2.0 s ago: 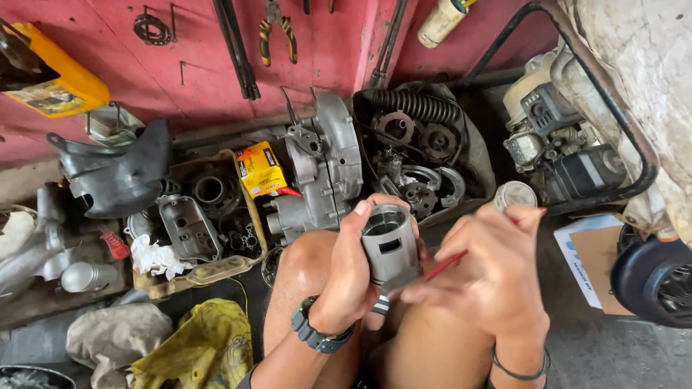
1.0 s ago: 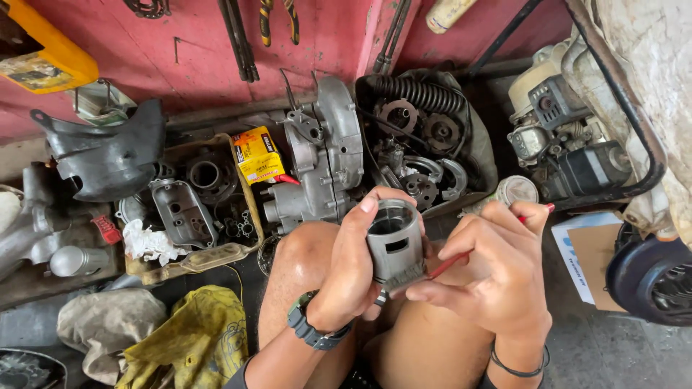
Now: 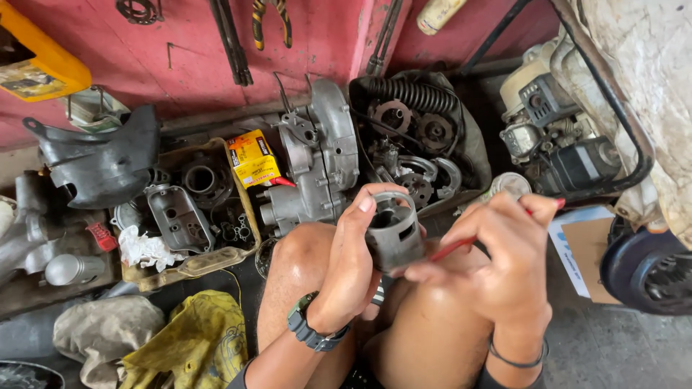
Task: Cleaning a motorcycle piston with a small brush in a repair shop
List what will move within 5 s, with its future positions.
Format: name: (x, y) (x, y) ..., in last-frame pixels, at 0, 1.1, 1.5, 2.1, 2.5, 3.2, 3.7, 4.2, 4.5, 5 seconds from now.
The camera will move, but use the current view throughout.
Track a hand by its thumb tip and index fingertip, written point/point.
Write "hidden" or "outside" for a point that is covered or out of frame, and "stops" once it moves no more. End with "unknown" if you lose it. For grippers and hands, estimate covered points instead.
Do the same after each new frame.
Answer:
grey metal piston: (394, 232) (397, 227) (398, 232) (405, 238) (406, 246) (408, 246) (406, 245) (399, 239) stops
small red-handled brush: (458, 245) (462, 243) (475, 230) (480, 231) (467, 244) (469, 244) (473, 242) (459, 252) (473, 237) (472, 239)
left hand: (370, 195)/(408, 201) (384, 207)/(407, 194) (384, 208)/(409, 200) (392, 215)/(420, 208) (394, 216)/(426, 216) (394, 214)/(426, 217) (391, 212)/(424, 216) (384, 202)/(418, 208) (379, 206)/(414, 207) (378, 203)/(414, 206)
right hand: (405, 274)/(448, 253) (404, 270)/(448, 255) (418, 253)/(470, 236) (430, 249)/(471, 233) (423, 271)/(458, 242) (419, 279)/(454, 247) (426, 265)/(466, 244) (410, 285)/(450, 259) (418, 286)/(450, 249) (427, 268)/(465, 240)

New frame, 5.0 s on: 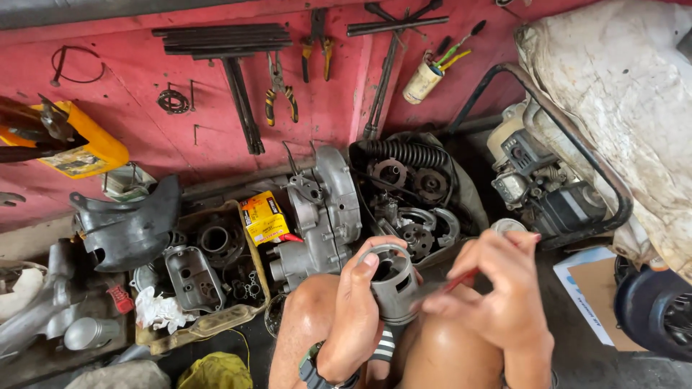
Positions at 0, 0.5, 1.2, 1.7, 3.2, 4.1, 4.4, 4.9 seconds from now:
right hand: (423, 308)/(456, 280) (429, 297)/(462, 277) (418, 316)/(450, 286) (428, 301)/(460, 281) (419, 321)/(451, 288) (431, 296)/(464, 278) (423, 317)/(458, 288) (417, 321)/(449, 293)

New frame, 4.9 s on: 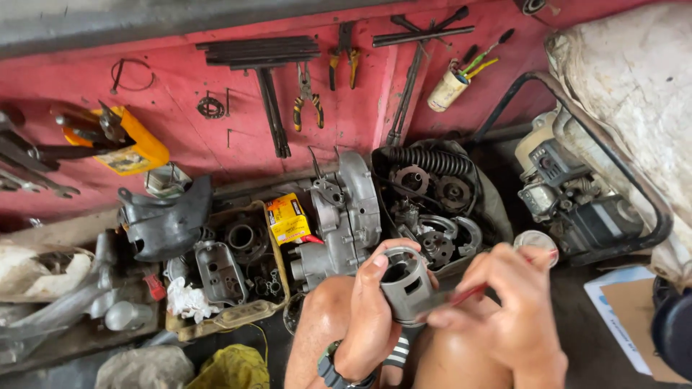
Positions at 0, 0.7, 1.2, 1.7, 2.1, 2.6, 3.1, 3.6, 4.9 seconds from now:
small red-handled brush: (471, 291) (478, 286) (479, 286) (475, 293) (483, 286) (482, 284) (481, 283) (484, 278) (473, 291)
right hand: (429, 322)/(463, 297) (438, 317)/(473, 287) (438, 317)/(472, 290) (432, 326)/(465, 301) (440, 309)/(476, 289) (437, 312)/(475, 289) (439, 310)/(476, 283) (446, 298)/(481, 283) (429, 325)/(464, 299)

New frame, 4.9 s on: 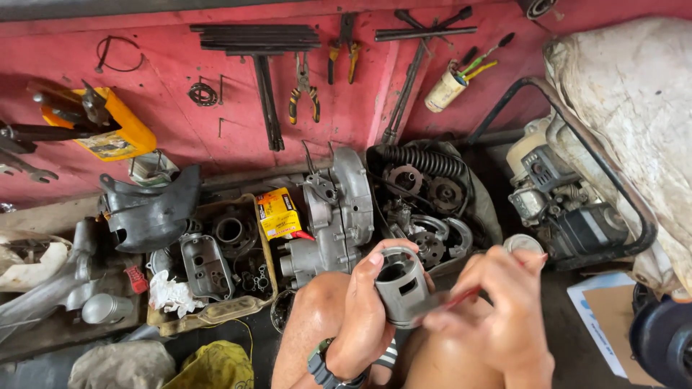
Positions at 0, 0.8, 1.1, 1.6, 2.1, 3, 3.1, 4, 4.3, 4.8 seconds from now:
small red-handled brush: (467, 294) (449, 309) (469, 292) (469, 294) (475, 289) (454, 303) (481, 277) (462, 296) (479, 280) (468, 291)
left hand: (378, 250)/(417, 253) (379, 251)/(417, 254) (379, 253)/(417, 253) (381, 252)/(419, 254) (379, 253)/(415, 254) (380, 252)/(417, 253) (379, 253)/(417, 254) (377, 252)/(407, 269) stops
right hand: (422, 327)/(458, 301) (404, 346)/(447, 314) (426, 328)/(463, 298) (426, 330)/(460, 300) (429, 321)/(468, 292) (413, 341)/(450, 306) (444, 304)/(477, 283) (423, 334)/(453, 300) (437, 305)/(473, 285) (427, 321)/(463, 296)

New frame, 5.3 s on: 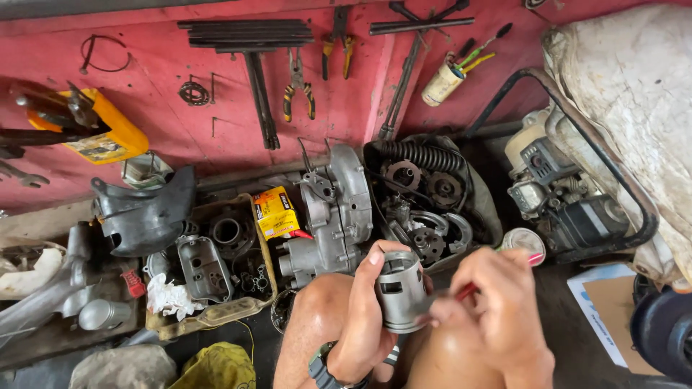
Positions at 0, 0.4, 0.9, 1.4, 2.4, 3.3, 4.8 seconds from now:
small red-handled brush: (467, 291) (477, 281) (478, 282) (482, 276) (478, 285) (467, 294) (476, 283)
left hand: (380, 250)/(408, 261) (388, 250)/(415, 262) (381, 248)/(418, 259) (374, 244)/(419, 254) (376, 243)/(419, 252) (378, 244)/(418, 252) (374, 245)/(413, 251)
right hand: (433, 308)/(456, 299) (436, 306)/(471, 287) (432, 309)/(474, 290) (431, 295)/(478, 284) (426, 298)/(470, 293) (418, 324)/(454, 301) (427, 298)/(467, 291)

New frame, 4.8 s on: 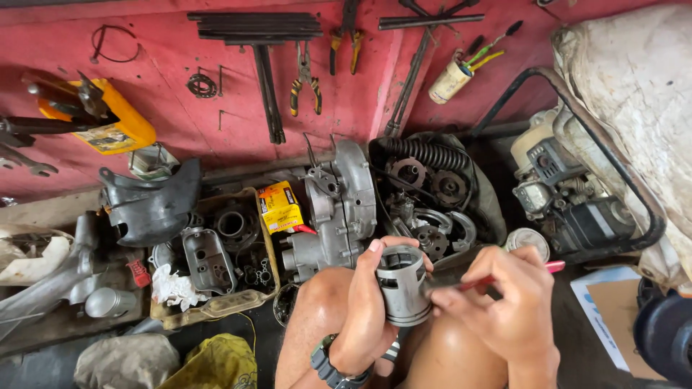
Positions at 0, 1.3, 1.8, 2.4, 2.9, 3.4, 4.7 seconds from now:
grey metal piston: (402, 284) (406, 285) (408, 284) (411, 286) (423, 280) (420, 276) (413, 281)
small red-handled brush: (480, 281) (450, 311) (453, 309) (477, 292) (471, 299) (481, 290) (491, 271)
left hand: (380, 241)/(418, 248) (384, 241)/(422, 248) (386, 242)/(422, 250) (386, 246)/(424, 255) (398, 254)/(429, 254) (402, 261)/(418, 250) (399, 261)/(409, 251)
right hand: (430, 294)/(470, 289) (397, 340)/(445, 321) (403, 337)/(447, 316) (424, 315)/(464, 296) (421, 319)/(461, 300) (432, 309)/(467, 294) (449, 286)/(478, 281)

